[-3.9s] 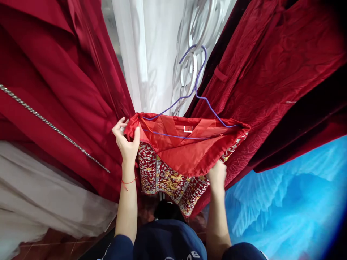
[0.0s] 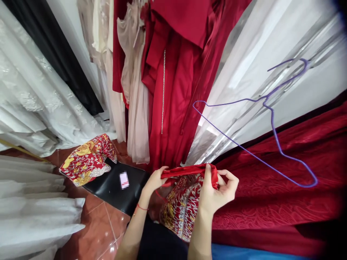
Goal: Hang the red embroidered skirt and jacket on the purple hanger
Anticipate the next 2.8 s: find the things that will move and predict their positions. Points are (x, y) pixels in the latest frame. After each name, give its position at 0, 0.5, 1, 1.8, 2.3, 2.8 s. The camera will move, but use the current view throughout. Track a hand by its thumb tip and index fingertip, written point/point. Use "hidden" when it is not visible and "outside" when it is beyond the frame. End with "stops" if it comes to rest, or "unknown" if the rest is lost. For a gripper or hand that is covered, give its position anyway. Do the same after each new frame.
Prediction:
red embroidered skirt: (185, 199) (174, 193) (142, 172) (112, 117) (95, 122) (77, 143)
left hand: (168, 178)/(171, 169) (150, 210)/(162, 174) (132, 153)/(139, 152) (113, 92)/(119, 86) unknown
right hand: (207, 166)/(218, 175) (198, 153)/(210, 161) (157, 133)/(167, 137) (112, 130)/(115, 124) (98, 117)/(108, 116) unknown

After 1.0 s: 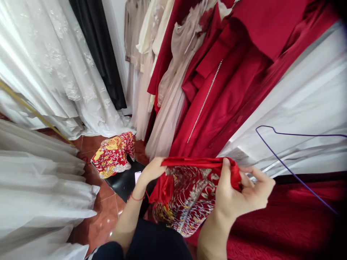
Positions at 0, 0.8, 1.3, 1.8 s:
red embroidered skirt: (190, 194) (159, 124) (135, 123) (110, 138)
left hand: (170, 164)/(176, 164) (162, 96)/(170, 92) unknown
right hand: (224, 158)/(240, 168) (159, 138)/(163, 132) (140, 119)/(147, 118) unknown

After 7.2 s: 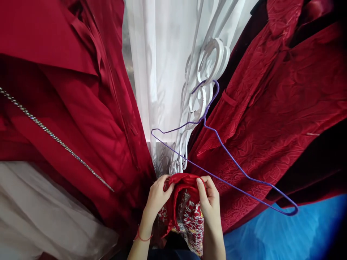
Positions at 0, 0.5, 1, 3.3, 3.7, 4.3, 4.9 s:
red embroidered skirt: (185, 209) (181, 199) (165, 178) (224, 192) (221, 192) (216, 190) (230, 192)
purple wire hanger: (206, 141) (206, 141) (202, 139) (243, 138) (254, 137) (260, 140) (216, 132)
left hand: (171, 185)/(172, 179) (150, 165)/(154, 162) (153, 137)/(151, 135) (167, 147)/(162, 141) (169, 147)/(163, 141) (169, 148)/(161, 143) (167, 150)/(162, 143)
right hand: (199, 179)/(196, 185) (202, 173)/(200, 177) (195, 178)/(198, 177) (309, 134)/(301, 144) unknown

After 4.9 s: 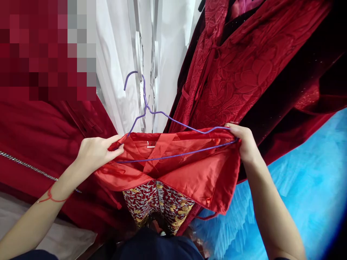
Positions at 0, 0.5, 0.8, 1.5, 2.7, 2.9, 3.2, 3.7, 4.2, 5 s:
red embroidered skirt: (168, 177) (162, 172) (153, 166) (152, 170) (156, 173) (154, 172) (150, 176) (148, 176) (145, 170) (149, 169)
purple wire hanger: (155, 124) (155, 126) (153, 120) (151, 127) (148, 125) stops
left hand: (120, 145)/(119, 138) (126, 142)/(115, 139) (123, 129)/(123, 121) (126, 132)/(120, 123) (189, 138)/(183, 140) (183, 138)/(180, 141) (181, 135)/(181, 136) (183, 145)/(184, 143) (163, 175)/(168, 163) (125, 149)/(125, 151)
right hand: (222, 125)/(229, 138) (211, 129)/(223, 136) (218, 120)/(221, 130) (202, 131)/(204, 140) (208, 127)/(215, 133) (206, 118)/(215, 126) (192, 124)/(197, 132) (190, 128)/(193, 133) (191, 128)/(190, 124) (177, 132)/(180, 132)

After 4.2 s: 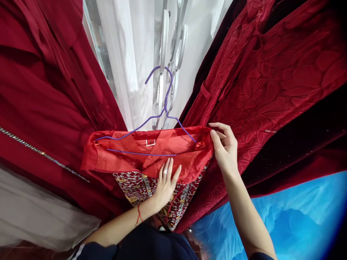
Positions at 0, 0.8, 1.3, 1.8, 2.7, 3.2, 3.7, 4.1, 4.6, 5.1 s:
red embroidered skirt: (155, 172) (160, 172) (159, 175) (156, 179) (153, 173) (156, 173) (156, 173) (155, 176) (157, 173) (158, 174)
purple wire hanger: (162, 123) (162, 123) (167, 118) (167, 116) stops
left hand: (172, 178)/(179, 166) (136, 148)/(135, 150) (109, 139)/(110, 136) (98, 127)/(103, 127) (85, 130)/(84, 145) (131, 148)/(128, 148) (124, 132)/(123, 137) (116, 137)/(130, 138) (130, 141)/(133, 140) (129, 120)/(125, 127)
right hand: (211, 132)/(210, 127) (194, 135)/(197, 135) (142, 138)/(140, 137) (141, 139)/(136, 134) (117, 133)/(122, 135) (128, 136)/(117, 132) (155, 139)/(152, 138) (150, 132)/(149, 132) (150, 134)/(149, 134) (149, 135)/(149, 135)

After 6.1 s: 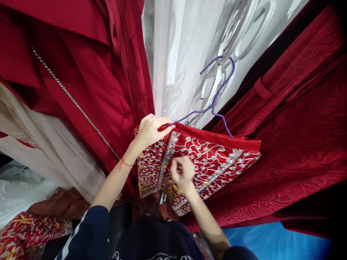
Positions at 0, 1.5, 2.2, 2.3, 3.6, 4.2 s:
left hand: (174, 125)/(171, 125) (158, 166)/(158, 167) (157, 167)/(158, 164) (157, 168)/(159, 166) (160, 172)/(161, 175) (160, 174)/(162, 175)
right hand: (172, 158)/(171, 159) (160, 160)/(161, 162) (159, 168)/(159, 168) (159, 168)/(159, 169) (162, 160)/(159, 162) (165, 151)/(162, 153)

